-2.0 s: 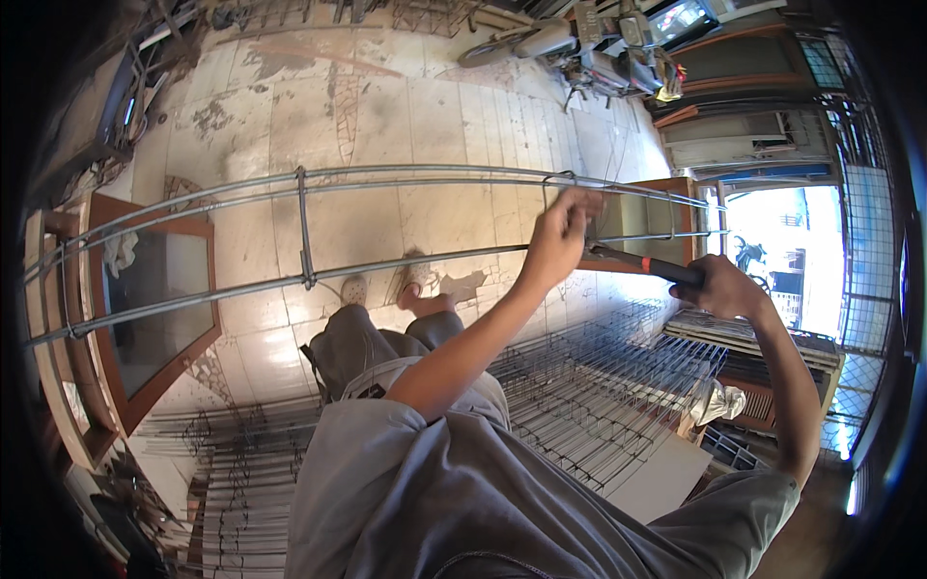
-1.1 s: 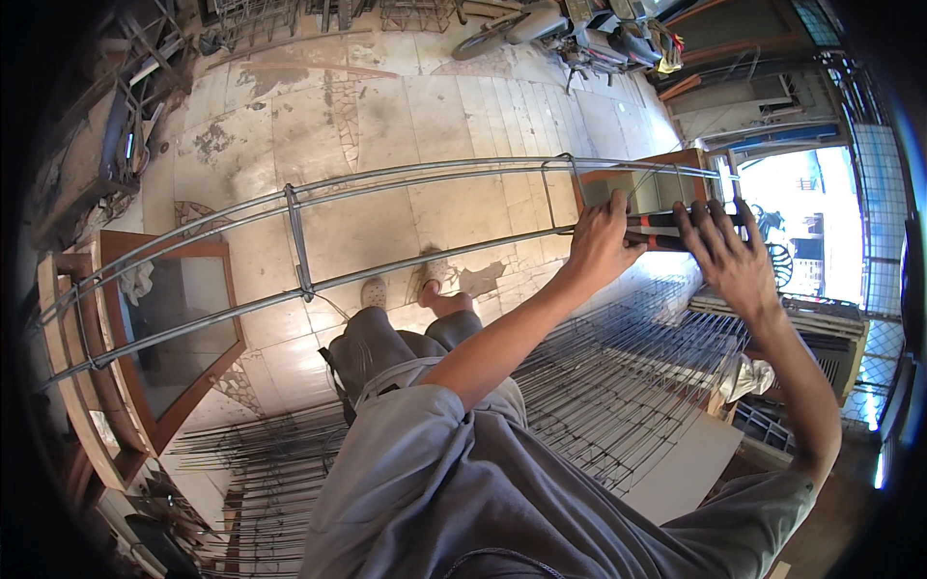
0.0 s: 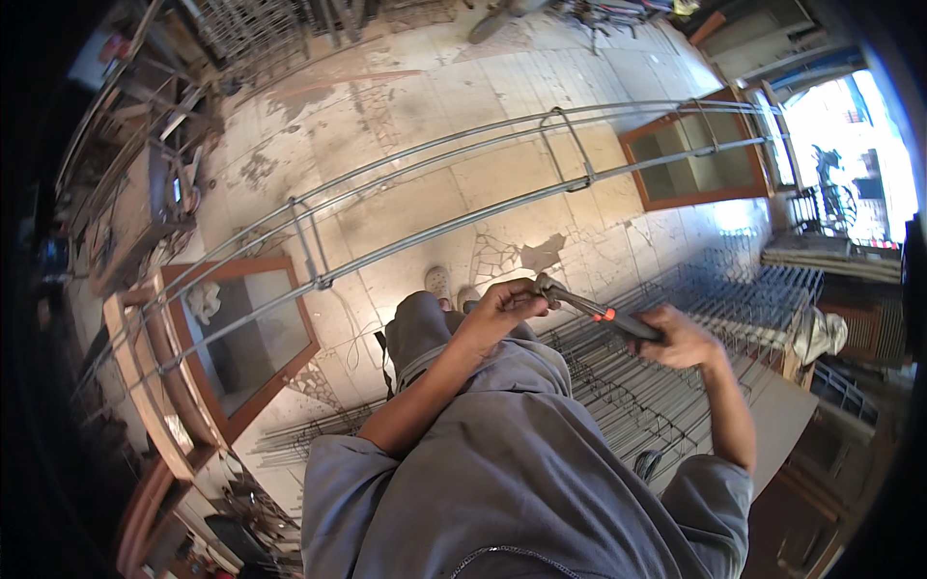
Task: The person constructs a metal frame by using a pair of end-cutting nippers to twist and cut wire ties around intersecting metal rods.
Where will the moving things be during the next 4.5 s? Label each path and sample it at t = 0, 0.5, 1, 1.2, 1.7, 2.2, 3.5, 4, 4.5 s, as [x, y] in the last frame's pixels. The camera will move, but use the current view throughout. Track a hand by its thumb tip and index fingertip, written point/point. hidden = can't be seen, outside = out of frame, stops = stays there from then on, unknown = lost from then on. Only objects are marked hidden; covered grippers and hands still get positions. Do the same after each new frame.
end-cutting nippers with black and orange handles: [601, 311] [524, 326] [518, 312] [504, 320] [455, 362] [463, 376] [455, 390] [363, 449] [357, 330]
thin piece of tie wire: [536, 294] [481, 321] [294, 386] [231, 392] [185, 376] hidden hidden hidden hidden
left hand: [545, 306]/[550, 296] [484, 318]/[487, 320] [287, 379]/[292, 376] [230, 390]/[232, 385] [178, 371]/[172, 366] [183, 367]/[182, 365] [189, 374]/[185, 375] [201, 372]/[207, 370] [347, 325]/[330, 295]
right hand: [641, 349]/[626, 336] [562, 365]/[532, 325] [527, 339]/[517, 303] [505, 335]/[500, 309] [455, 373]/[454, 356] [455, 385]/[456, 377] [453, 402]/[455, 407] [377, 510]/[374, 489] [406, 433]/[400, 415]

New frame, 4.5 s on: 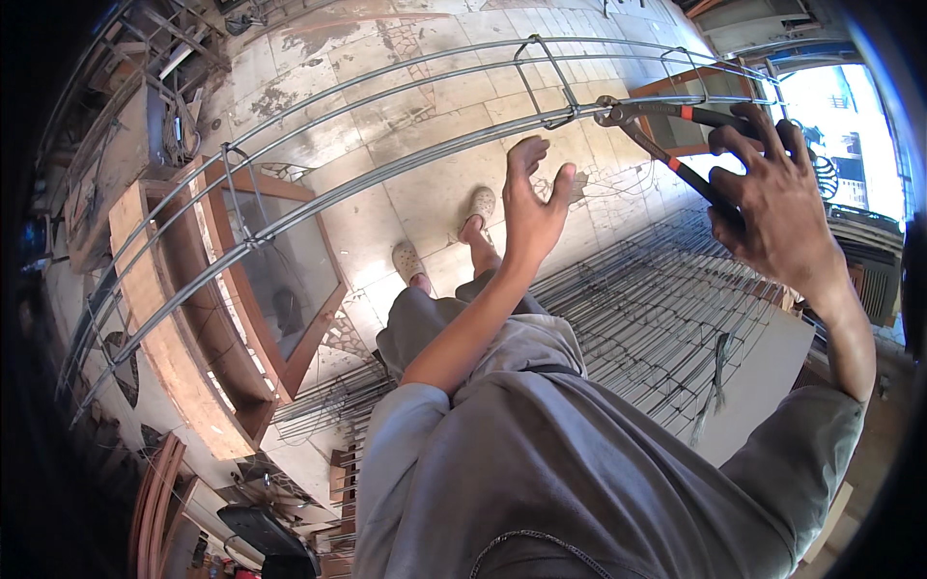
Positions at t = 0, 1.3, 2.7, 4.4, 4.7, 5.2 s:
end-cutting nippers with black and orange handles: [678, 138] [646, 95] [654, 88] [669, 105] [667, 103] [673, 121]
left hand: [571, 169]/[541, 144] [588, 127]/[573, 118] [684, 107]/[656, 63] [564, 121]/[572, 123] [562, 118]/[571, 119] [672, 173]/[652, 129]
right hand: [730, 213]/[730, 196] [718, 117]/[697, 102] [721, 95]/[682, 58] [719, 117]/[695, 80] [716, 117]/[693, 80] [710, 138]/[731, 144]

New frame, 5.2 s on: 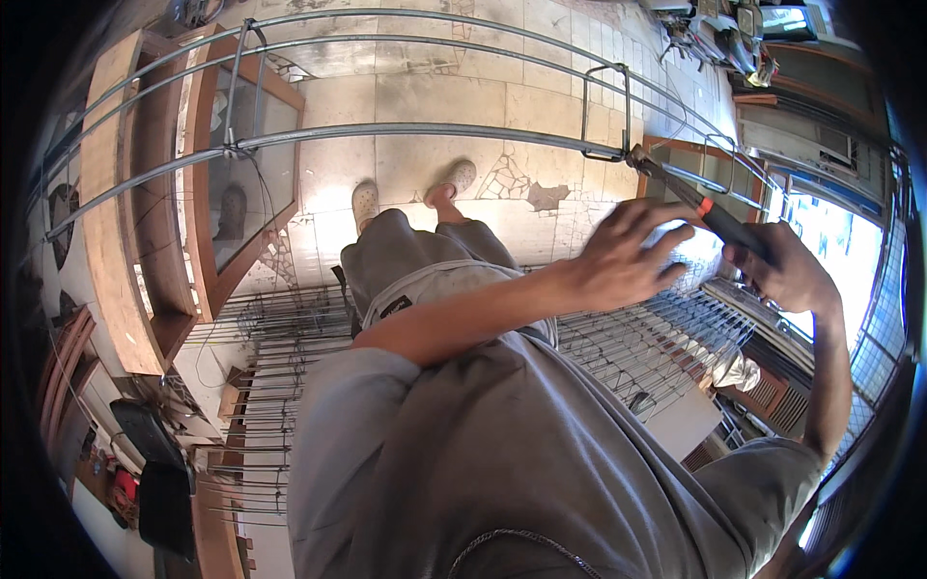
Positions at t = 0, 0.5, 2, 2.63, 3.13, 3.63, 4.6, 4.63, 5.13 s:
end-cutting nippers with black and orange handles: [702, 207] [708, 186] [715, 184] [709, 210] [699, 216] [668, 274] [511, 267] [509, 263] [500, 214]
left hand: [679, 253]/[687, 210] [719, 204]/[727, 174] [719, 240]/[719, 168] [701, 215]/[724, 180] [721, 249]/[748, 219] [602, 378]/[602, 351] [409, 241]/[412, 241] [400, 240]/[404, 241] [350, 307]/[356, 299]
right hand: [730, 242]/[741, 252] [781, 253]/[765, 187] [762, 223]/[780, 192] [745, 236]/[758, 249] [738, 242]/[728, 242] [702, 308]/[684, 321] [524, 293]/[516, 307] [523, 289]/[516, 303] [520, 223]/[519, 230]

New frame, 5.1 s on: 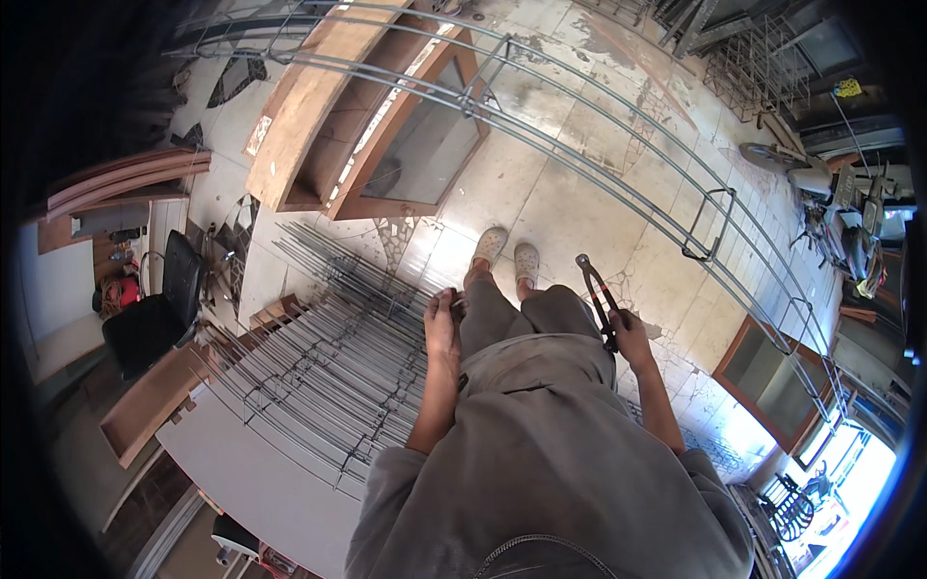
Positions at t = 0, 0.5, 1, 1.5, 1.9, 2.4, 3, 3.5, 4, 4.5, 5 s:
end-cutting nippers with black and orange handles: [600, 297] [613, 306] [627, 317] [639, 309] [628, 305] [597, 269] [542, 271] [548, 291] [551, 294] [555, 301] [571, 139]
left hand: [445, 290]/[452, 289] [458, 294]/[463, 296] [435, 303]/[415, 278] [444, 294]/[445, 288] [421, 278]/[418, 278] [419, 149]/[423, 149] [371, 101]/[378, 96] [349, 127]/[361, 131] [339, 139]/[335, 141] [367, 170]/[376, 172] [461, 122]/[456, 108]
right hand: [611, 312]/[607, 320] [625, 319]/[621, 326] [640, 327]/[638, 338] [649, 316]/[647, 327] [638, 315]/[636, 326] [601, 274]/[599, 289] [549, 293]/[548, 305] [545, 318]/[545, 327] [571, 318]/[575, 319] [552, 354]/[544, 346] [567, 252]/[588, 241]

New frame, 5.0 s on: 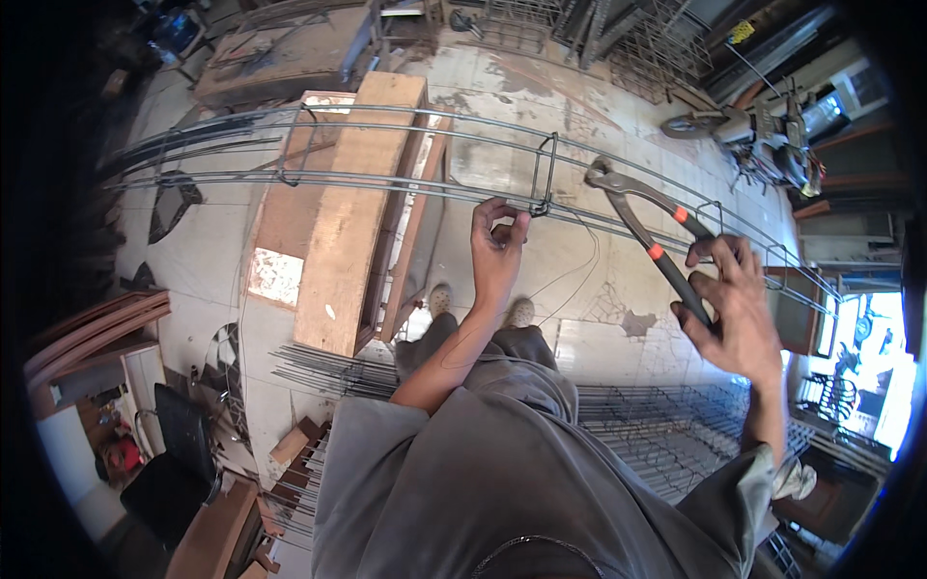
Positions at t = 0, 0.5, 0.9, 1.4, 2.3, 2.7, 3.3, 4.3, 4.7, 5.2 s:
end-cutting nippers with black and orange handles: [666, 233] [631, 224] [617, 210] [601, 202] [639, 210] [641, 212] [635, 218] [655, 232] [656, 232] [636, 233]
left hand: [527, 218]/[509, 203] [577, 227]/[565, 211] [572, 227]/[564, 212] [572, 224]/[565, 211] [658, 233]/[650, 184] [656, 238]/[656, 185] [557, 225]/[546, 197] [572, 224]/[554, 215] [575, 222]/[557, 189] [656, 251]/[662, 239]
right hand: [689, 313]/[698, 301] [683, 291]/[693, 278] [673, 258]/[685, 246] [678, 230]/[670, 209] [650, 183]/[689, 206] [698, 225]/[682, 162] [667, 256]/[719, 245] [674, 261]/[697, 256] [674, 259]/[702, 260] [673, 273]/[686, 238]

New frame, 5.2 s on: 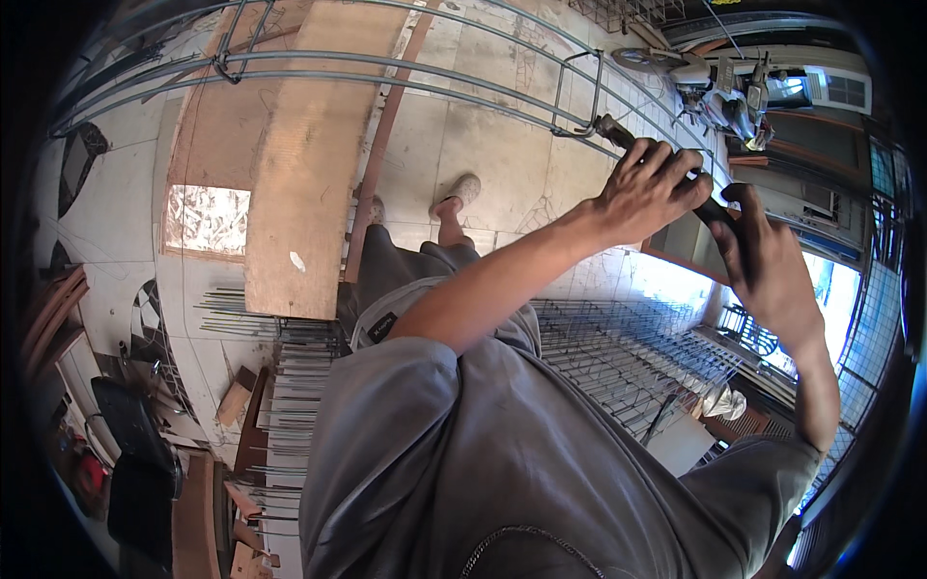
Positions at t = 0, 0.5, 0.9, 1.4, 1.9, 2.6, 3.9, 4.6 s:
end-cutting nippers with black and orange handles: [675, 177] [684, 175] [679, 167] [683, 165] [668, 166] [681, 183] [630, 206] [596, 268]
left hand: [682, 195]/[696, 186] [672, 200]/[703, 147] [694, 189]/[703, 154] [687, 195]/[694, 141] [694, 244]/[738, 194] [680, 197]/[696, 161] [585, 41]/[602, 33] [616, 12]/[604, 1]
right hand: [724, 229]/[732, 196] [727, 216]/[749, 167] [726, 209]/[749, 193] [741, 195]/[744, 153] [728, 215]/[732, 188] [717, 234]/[738, 176] [654, 256]/[679, 218] [611, 295]/[620, 289]

